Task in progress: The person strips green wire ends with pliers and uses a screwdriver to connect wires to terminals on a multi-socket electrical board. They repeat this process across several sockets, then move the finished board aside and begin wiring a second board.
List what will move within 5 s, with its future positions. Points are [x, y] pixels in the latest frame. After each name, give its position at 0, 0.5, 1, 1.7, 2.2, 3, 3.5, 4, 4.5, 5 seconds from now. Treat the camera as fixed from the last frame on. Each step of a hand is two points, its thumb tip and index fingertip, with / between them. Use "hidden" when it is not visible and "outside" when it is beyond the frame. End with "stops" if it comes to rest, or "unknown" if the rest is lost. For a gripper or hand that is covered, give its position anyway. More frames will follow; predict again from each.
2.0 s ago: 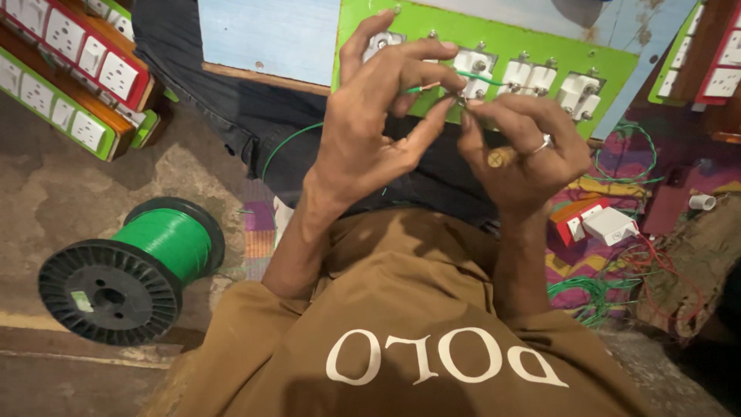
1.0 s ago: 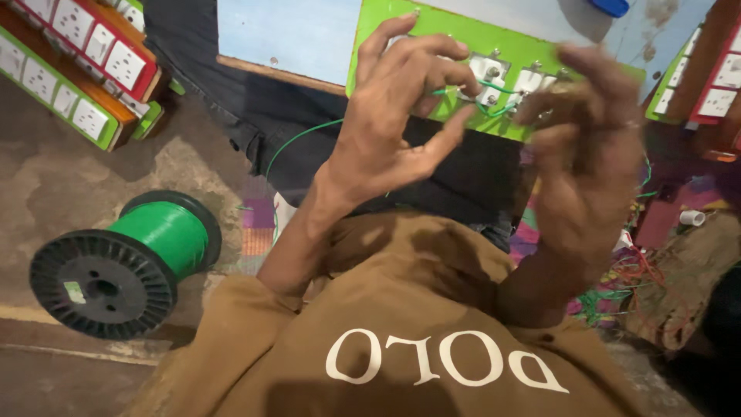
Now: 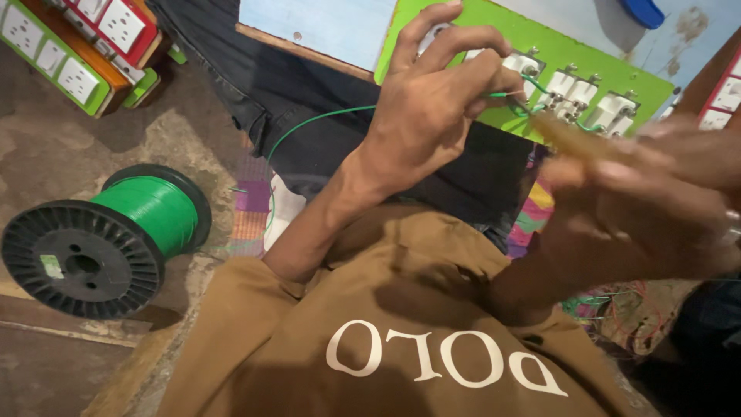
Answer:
yellow-handled screwdriver: [562, 136] [560, 131] [553, 128] [543, 118] [591, 124] [522, 109] [516, 98] [519, 97] [531, 108] [514, 93]
green wire: [324, 115] [326, 116] [325, 117] [323, 118] [318, 116] [313, 122] [303, 136] [311, 139] [322, 123] [336, 114]
left hand: [478, 94]/[510, 87] [495, 95]/[515, 80] [488, 96]/[511, 80] [482, 96]/[508, 74] [506, 100]/[463, 86] [483, 86]/[467, 70] [431, 111]/[469, 63] [441, 116]/[470, 66] [472, 102]/[467, 82] [470, 92]/[462, 71]
right hand: [554, 150]/[644, 129] [552, 148]/[621, 133] [542, 149]/[607, 138] [583, 118]/[604, 101] [694, 142]/[665, 88] [527, 119]/[552, 115] [545, 100]/[542, 117] [549, 95]/[547, 102] [536, 106]/[551, 97] [482, 122]/[544, 111]

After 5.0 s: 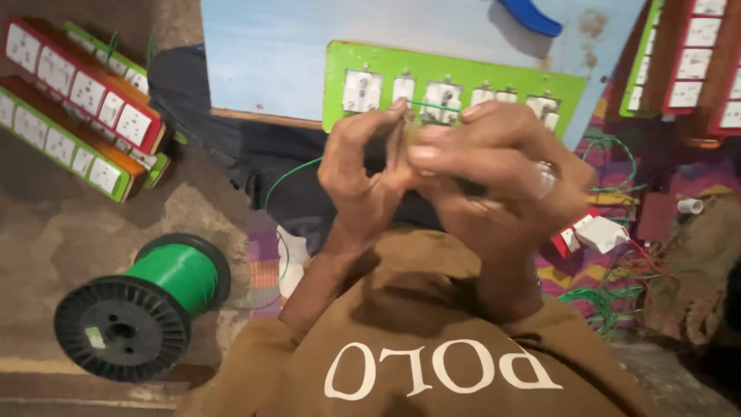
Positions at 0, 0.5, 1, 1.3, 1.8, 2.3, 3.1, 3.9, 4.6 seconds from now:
yellow-handled screwdriver: [413, 134] [410, 141] [407, 148] [495, 101] [404, 50] stops
blue-handled wire stripper pliers: [523, 12] [523, 12] [523, 12] [523, 12] outside [702, 43] [373, 188] [418, 211] [489, 201]
green wire: [294, 169] [287, 186] [275, 198] [262, 197] [262, 189] [223, 184] hidden hidden [326, 143]
left hand: [407, 128]/[389, 116] [400, 145]/[381, 123] [403, 142]/[376, 123] [411, 133]/[390, 122] [398, 125]/[380, 107] [318, 141]/[336, 98] [318, 154]/[288, 139] [314, 142]/[302, 126] [356, 133]/[332, 143]
right hand: [393, 161]/[423, 150] [410, 168]/[391, 152] [422, 165]/[418, 112] [497, 114]/[523, 101] [485, 2]/outside outside [351, 207]/[364, 177] [388, 240]/[375, 215] [436, 205]/[488, 145]

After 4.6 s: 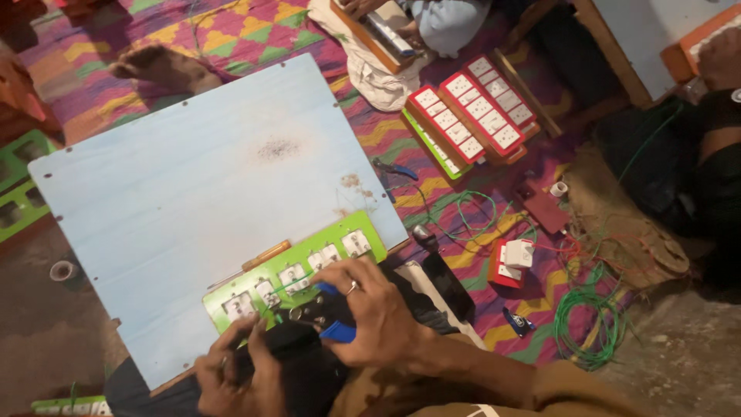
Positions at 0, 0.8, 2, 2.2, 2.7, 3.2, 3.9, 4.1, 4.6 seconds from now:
yellow-handled screwdriver: [257, 259] [257, 259] [257, 259] [257, 259] [257, 259] [268, 256] [313, 300] [304, 317] [294, 327]
blue-handled wire stripper pliers: [324, 313] [332, 307] [332, 304] [329, 303] [313, 266] [263, 228] stops
green wire: [245, 344] [275, 322] [274, 320] [274, 306] [230, 344] [216, 359] [230, 351] [232, 349] [237, 349]
left hand: [263, 322]/[248, 341] [285, 311]/[278, 299] [290, 307]/[278, 302] [311, 312]/[277, 311] [262, 317]/[236, 347] [246, 318]/[224, 334] [261, 325]/[235, 335] [264, 329]/[234, 343] [268, 331]/[238, 342]
right hand: [326, 332]/[318, 280] [332, 320]/[326, 278] [336, 320]/[324, 281] [332, 325]/[327, 283] [297, 284]/[298, 234] [262, 264]/[266, 256] [299, 322]/[304, 306] [274, 319]/[273, 308] [271, 321]/[265, 314]

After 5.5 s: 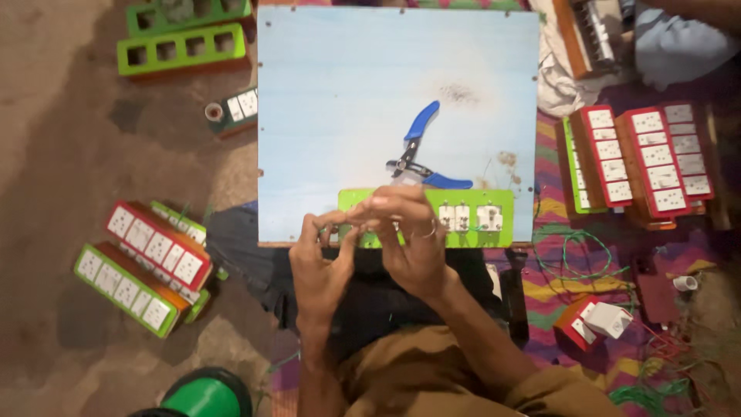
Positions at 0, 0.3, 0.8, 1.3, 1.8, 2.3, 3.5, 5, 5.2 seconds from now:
yellow-handled screwdriver: [370, 222] [363, 224] [347, 235] [346, 244] [350, 239] [492, 195] [534, 227] [518, 240] [520, 236]
green wire: [330, 235] [330, 237] [331, 246] [334, 242] [336, 239] [339, 235] [381, 309] stops
left hand: [357, 227]/[339, 217] [356, 226]/[340, 219] [349, 231]/[343, 217] [360, 235]/[351, 217] [352, 234]/[343, 213] [360, 220]/[348, 222] [496, 234]/[489, 223] [503, 261]/[481, 239] [475, 251]/[473, 240]
right hand: [371, 220]/[380, 204] [362, 222]/[359, 207] [350, 247]/[339, 216] [355, 250]/[333, 228] [348, 243]/[354, 216] [499, 191]/[485, 176] [542, 233]/[568, 216] [546, 252]/[540, 243] [547, 247]/[539, 237]

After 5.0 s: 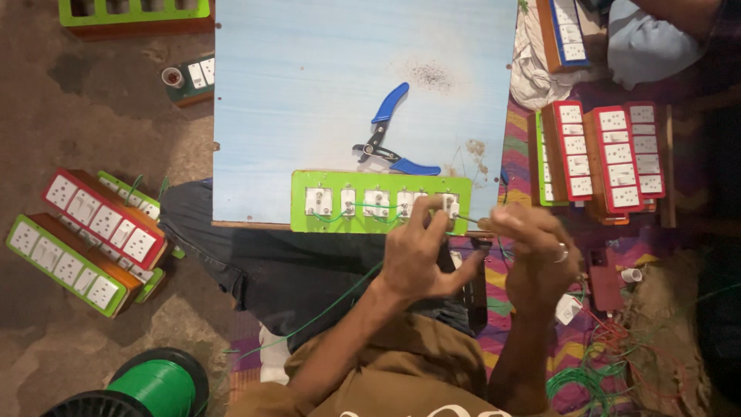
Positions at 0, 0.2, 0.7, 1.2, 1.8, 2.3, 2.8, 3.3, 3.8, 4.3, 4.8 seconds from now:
yellow-handled screwdriver: [486, 224] [488, 220] [489, 214] [488, 215] [488, 215] [490, 213] [483, 218] [487, 217] [481, 218] [440, 116] [348, 146]
green wire: [345, 294] [344, 291] [345, 287] [345, 306] [344, 285] [344, 279] [337, 274] [342, 271] [337, 267] [339, 265] [363, 237]
left hand: [469, 244]/[449, 220] [442, 233]/[441, 221] [441, 233]/[445, 214] [438, 225]/[440, 215] [440, 225]/[450, 199] [441, 220]/[454, 196] [442, 224]/[460, 200] [438, 220]/[461, 197] [445, 222]/[464, 197] [457, 208]/[451, 198] [457, 200]/[449, 194]
right hand: [512, 238]/[508, 228] [514, 233]/[507, 222] [516, 210]/[513, 217] [519, 214]/[512, 217] [520, 218]/[509, 218] [515, 215]/[519, 204] [491, 226]/[503, 210] [503, 221]/[508, 203] [508, 222]/[509, 208] [456, 118]/[478, 106] [391, 128]/[380, 67]

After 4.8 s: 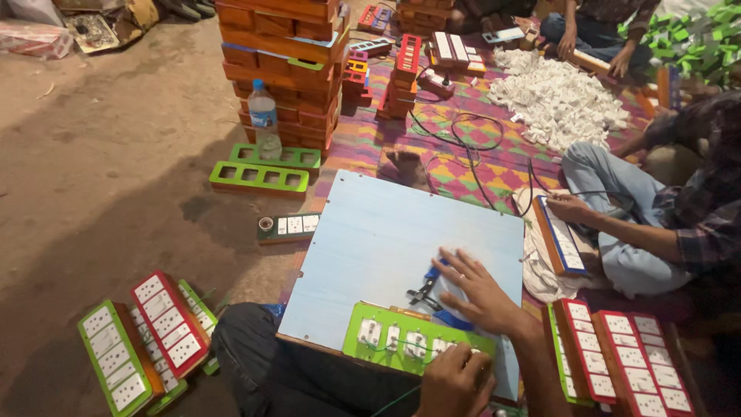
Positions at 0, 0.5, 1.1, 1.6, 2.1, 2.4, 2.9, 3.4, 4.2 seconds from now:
blue-handled wire stripper pliers: [433, 294] [433, 294] [433, 294] [475, 272] [469, 273] stops
left hand: [489, 375]/[482, 366] [486, 374]/[477, 364] [486, 370]/[473, 363] [487, 371]/[478, 362] [485, 371]/[479, 361] [484, 371]/[477, 357] [485, 372]/[479, 358] [489, 392]/[477, 357] [487, 385]/[475, 356]
right hand: [437, 301]/[432, 259] [436, 294]/[459, 245] stops

